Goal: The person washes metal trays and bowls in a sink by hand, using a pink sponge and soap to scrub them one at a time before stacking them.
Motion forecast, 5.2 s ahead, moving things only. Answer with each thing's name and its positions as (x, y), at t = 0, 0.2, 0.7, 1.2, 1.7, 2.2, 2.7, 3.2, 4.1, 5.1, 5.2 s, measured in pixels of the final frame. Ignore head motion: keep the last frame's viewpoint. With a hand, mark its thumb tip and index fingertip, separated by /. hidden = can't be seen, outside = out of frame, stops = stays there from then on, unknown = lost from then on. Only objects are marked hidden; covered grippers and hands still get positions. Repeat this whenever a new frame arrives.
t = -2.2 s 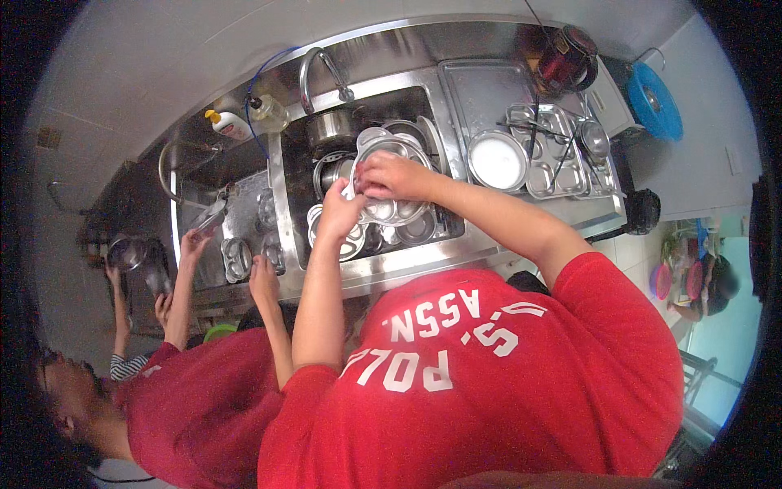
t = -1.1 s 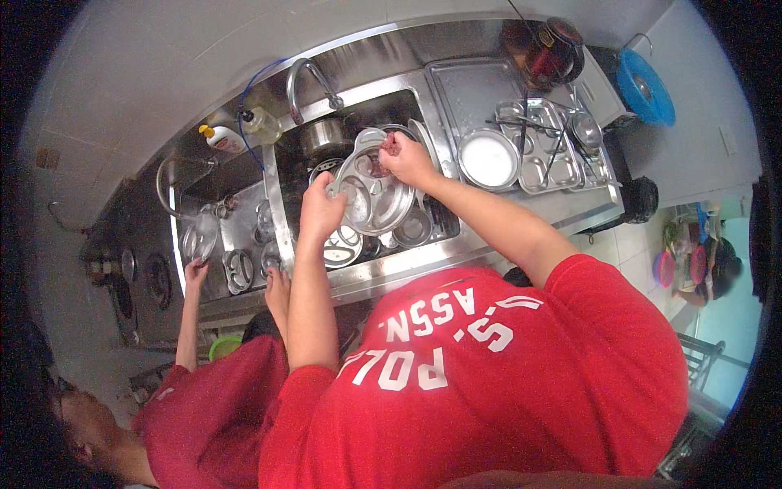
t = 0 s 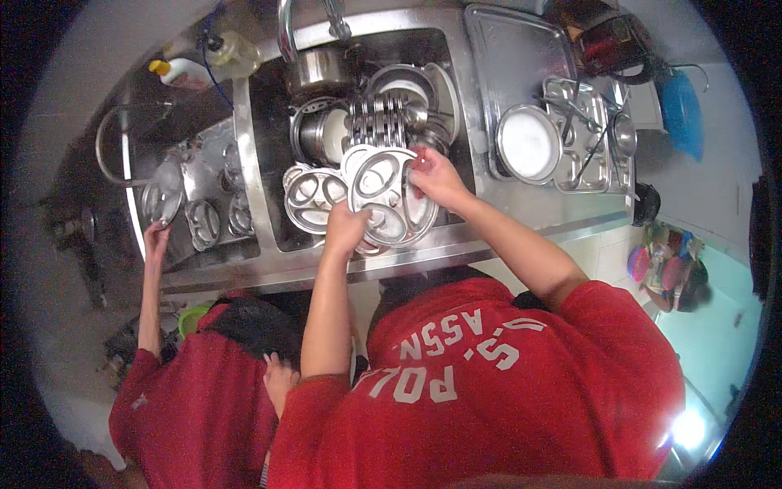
pink sponge: (419, 164) (420, 165) (399, 143) (386, 144) (411, 122) (417, 106) (406, 138) (371, 143) (383, 149) (399, 83) (413, 69)
panda-shaped steel divided tray: (391, 196) (379, 187) (378, 187) (332, 149) (354, 154) (400, 174) (360, 139) (338, 177) (348, 202) (344, 180) (356, 176)
left hand: (370, 212)/(370, 201) (367, 212)/(368, 200) (351, 208)/(355, 196) (329, 183)/(327, 165) (339, 173)/(330, 159) (380, 177)/(396, 174) (362, 148)/(373, 140) (352, 156)/(372, 124) (366, 152)/(380, 122) (350, 134)/(401, 149) (352, 138)/(403, 147)
right hand: (409, 175)/(408, 155) (407, 178)/(411, 158) (395, 158)/(391, 144) (376, 148)/(376, 140) (393, 137)/(396, 121) (426, 91)/(380, 92) (402, 129)/(374, 132) (367, 153)/(358, 114) (385, 148)/(357, 115) (377, 82)/(383, 85) (388, 65)/(393, 69)

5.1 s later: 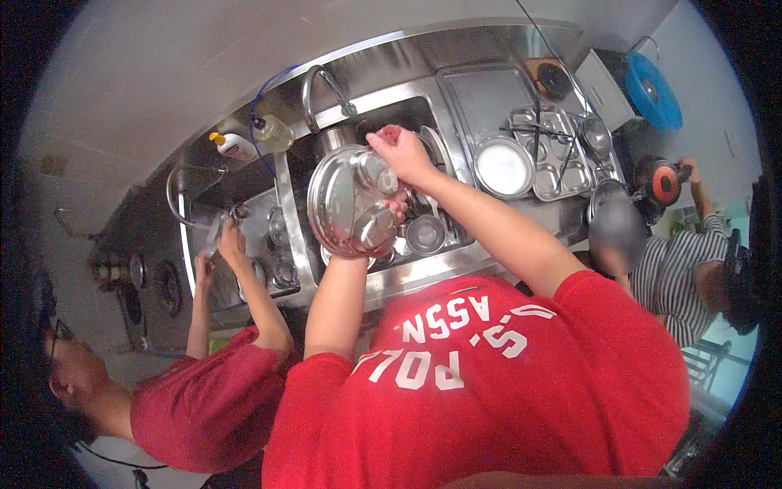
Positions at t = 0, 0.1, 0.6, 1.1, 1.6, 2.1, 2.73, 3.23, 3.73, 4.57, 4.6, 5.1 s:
pink sponge: (386, 136) (394, 125) (359, 178) (375, 218) (386, 196) (505, 163) (504, 172) (498, 169) (502, 167) (460, 169) (446, 170) (375, 184)
panda-shaped steel divided tray: (354, 200) (363, 197) (341, 190) (335, 194) (327, 193) (277, 237) (278, 235) (286, 265) stops
panda-shaped steel divided tray: (341, 244) (341, 244) (341, 244) (341, 244) (341, 244) (341, 244) (341, 244) (351, 249) (353, 248) (350, 200) (357, 198) (391, 194)
left hand: (358, 173)/(391, 177) (359, 175)/(393, 177) (347, 179)/(361, 169) (358, 187)/(368, 185) (339, 185)/(347, 178) (272, 248)/(276, 240) (274, 262)/(277, 261) (333, 235)/(327, 225) (330, 229)/(325, 225) (342, 226)/(330, 219) (347, 226)/(336, 218) (375, 218)/(358, 205)
right hand: (370, 137)/(377, 140) (376, 125)/(381, 128) (361, 184)/(357, 169) (376, 230)/(372, 213) (393, 187)/(393, 184) (514, 147)/(504, 151) (494, 179)/(499, 173) (491, 176)/(497, 171) (496, 173)/(502, 172) (455, 163)/(453, 160) (443, 165)/(442, 160) (389, 198)/(388, 188)

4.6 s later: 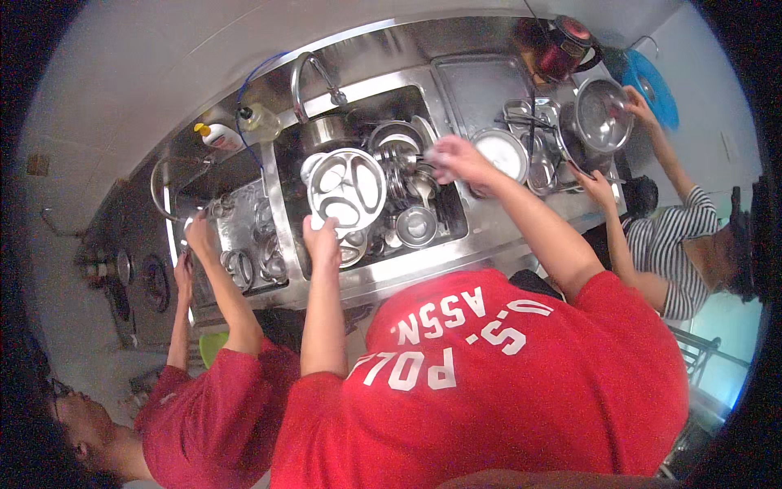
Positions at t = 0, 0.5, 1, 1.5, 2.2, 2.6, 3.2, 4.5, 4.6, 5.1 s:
pink sponge: (437, 161) (364, 175) (380, 177) (361, 174) (385, 163) (394, 154) (374, 172) (355, 208) (357, 210) (382, 168)
panda-shaped steel divided tray: (346, 189) (382, 186) (394, 191) (401, 193) (368, 185) (376, 167) (360, 164) (362, 178) stops
left hand: (334, 218)/(323, 210) (363, 210)/(346, 197) (368, 212)/(364, 199) (376, 207)/(372, 196) (357, 209)/(349, 198) (355, 195)/(353, 181) (340, 194)/(337, 194) (344, 190)/(347, 193) (346, 195)/(348, 196) (351, 202)/(354, 193)
right hand: (435, 156)/(433, 150) (378, 190)/(377, 179) (374, 188)/(381, 179) (359, 190)/(362, 180) (395, 176)/(391, 154) (392, 164)/(393, 152) (379, 180)/(377, 173) (369, 225)/(355, 221) (372, 223)/(360, 218) (384, 180)/(384, 173)

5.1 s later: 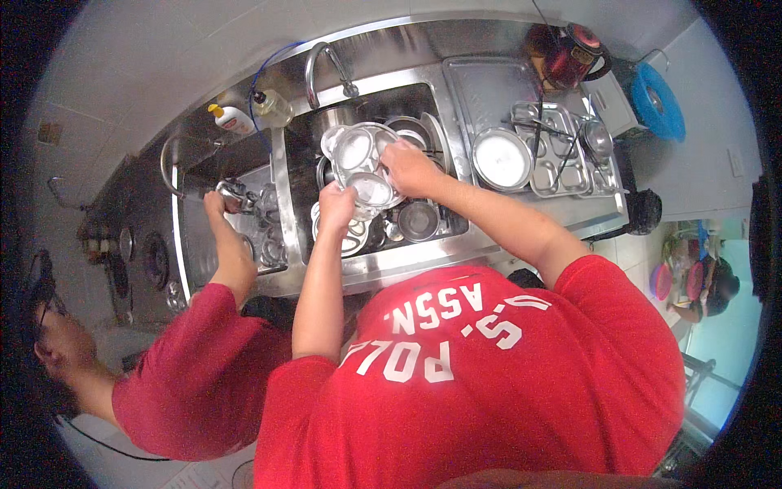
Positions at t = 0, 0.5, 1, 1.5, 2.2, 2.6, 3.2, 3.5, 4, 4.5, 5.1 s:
pink sponge: (387, 159) (402, 138) (418, 146) (433, 154) (508, 163) (510, 167) (508, 164) (511, 160) (513, 155) (513, 148) (449, 142)
panda-shaped steel divided tray: (367, 166) (377, 178) (369, 160) (276, 194) (273, 236) (276, 249) stops
panda-shaped steel divided tray: (342, 227) (342, 227) (342, 227) (342, 227) (342, 227) (342, 227) (345, 227) (348, 228) (347, 211) (326, 179) (379, 175)
left hand: (355, 190)/(359, 182) (375, 201)/(378, 202) (376, 176)/(385, 178) (305, 212)/(302, 214) (279, 250)/(276, 259) (323, 199)/(316, 186) (326, 220)/(319, 202) (331, 222)/(321, 213) (319, 213)/(319, 209) (305, 203)/(297, 196) (358, 198)/(346, 189)
right hand: (389, 171)/(390, 164) (404, 133)/(397, 126) (387, 160)/(376, 160) (437, 132)/(427, 142) (501, 170)/(510, 160) (500, 171)/(508, 172) (502, 170)/(504, 169) (504, 167)/(505, 165) (503, 159)/(506, 162) (505, 154)/(506, 152) (445, 143)/(446, 142)

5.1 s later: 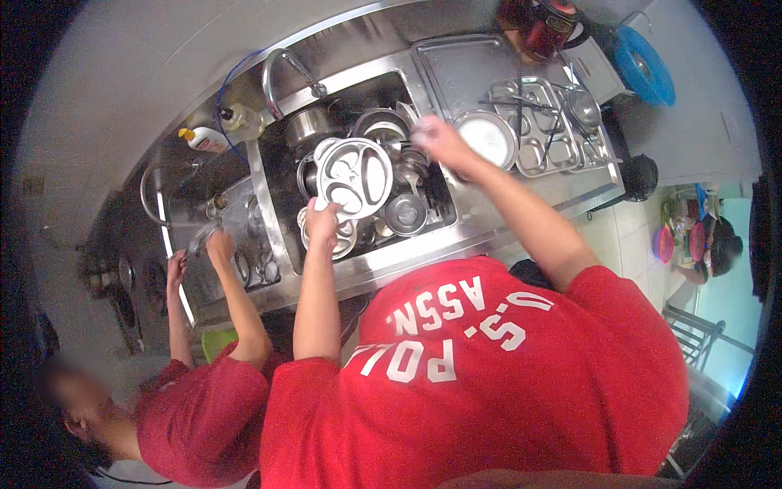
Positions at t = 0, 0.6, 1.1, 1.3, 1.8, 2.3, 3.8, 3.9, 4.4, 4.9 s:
pink sponge: (422, 134) (375, 160) (382, 185) (389, 160) (382, 144) (370, 154) hidden hidden (351, 182) (359, 191)
panda-shaped steel divided tray: (353, 177) (378, 180) (360, 173) (371, 175) (361, 167) (360, 177) (367, 156) (360, 156) (356, 160) (363, 166)
left hand: (336, 203)/(323, 195) (357, 201)/(345, 192) (343, 197)/(324, 190) (353, 199)/(334, 189) (354, 194)/(334, 185) (367, 213)/(355, 191) (367, 194)/(355, 172) (361, 187)/(343, 168) (344, 182)/(331, 162) (332, 173)/(338, 172)
right hand: (417, 137)/(418, 135) (372, 174)/(370, 160) (382, 194)/(382, 187) (394, 177)/(390, 175) (374, 154)/(378, 146) (357, 151)/(359, 157) (393, 130)/(377, 134) (389, 139)/(374, 141) (353, 185)/(352, 174) (374, 219)/(366, 203)

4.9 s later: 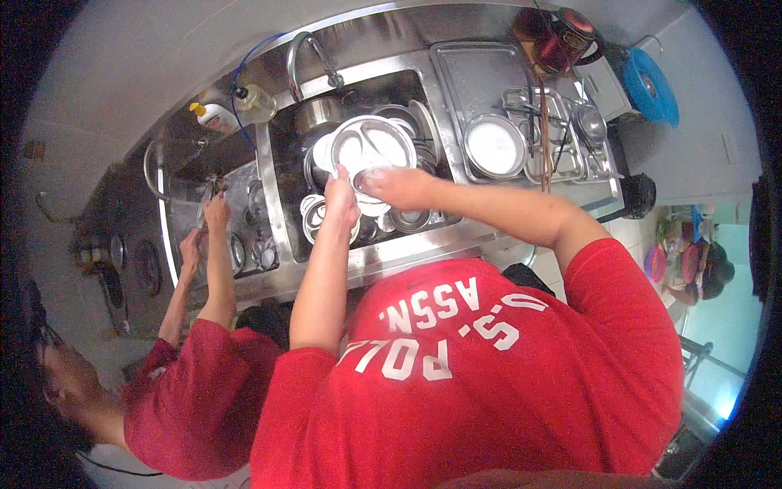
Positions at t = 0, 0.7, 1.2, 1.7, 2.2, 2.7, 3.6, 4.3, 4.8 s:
pink sponge: (367, 183) (401, 166) (515, 175) (554, 192) (543, 189) (559, 181) (558, 153) (404, 174) (402, 207)
panda-shaped steel divided tray: (370, 160) (303, 184) (246, 243) hidden hidden hidden hidden hidden hidden
rectangular steel compartment tray: (544, 134) (544, 134) (544, 134) (544, 134) (543, 137) (549, 131) (530, 100) (386, 152) (348, 179)
bunch of long chopsticks and utensils: (544, 134) (544, 134) (544, 134) (544, 134) (545, 127) (549, 115) (532, 91) (348, 127) (332, 133)
left hand: (339, 164)/(344, 165) (284, 192)/(295, 186) (264, 246)/(266, 244) (295, 180)/(283, 173) (531, 125)/(513, 104) (556, 125)/(528, 102) (519, 91)/(495, 62) (378, 146)/(350, 138) (320, 165)/(319, 155)
right hand: (380, 213)/(373, 196) (394, 174)/(406, 172) (512, 161)/(515, 171) (560, 171)/(551, 180) (551, 169)/(547, 174) (567, 157)/(567, 163) (560, 130)/(564, 134) (404, 154)/(406, 154) (388, 187)/(390, 205)

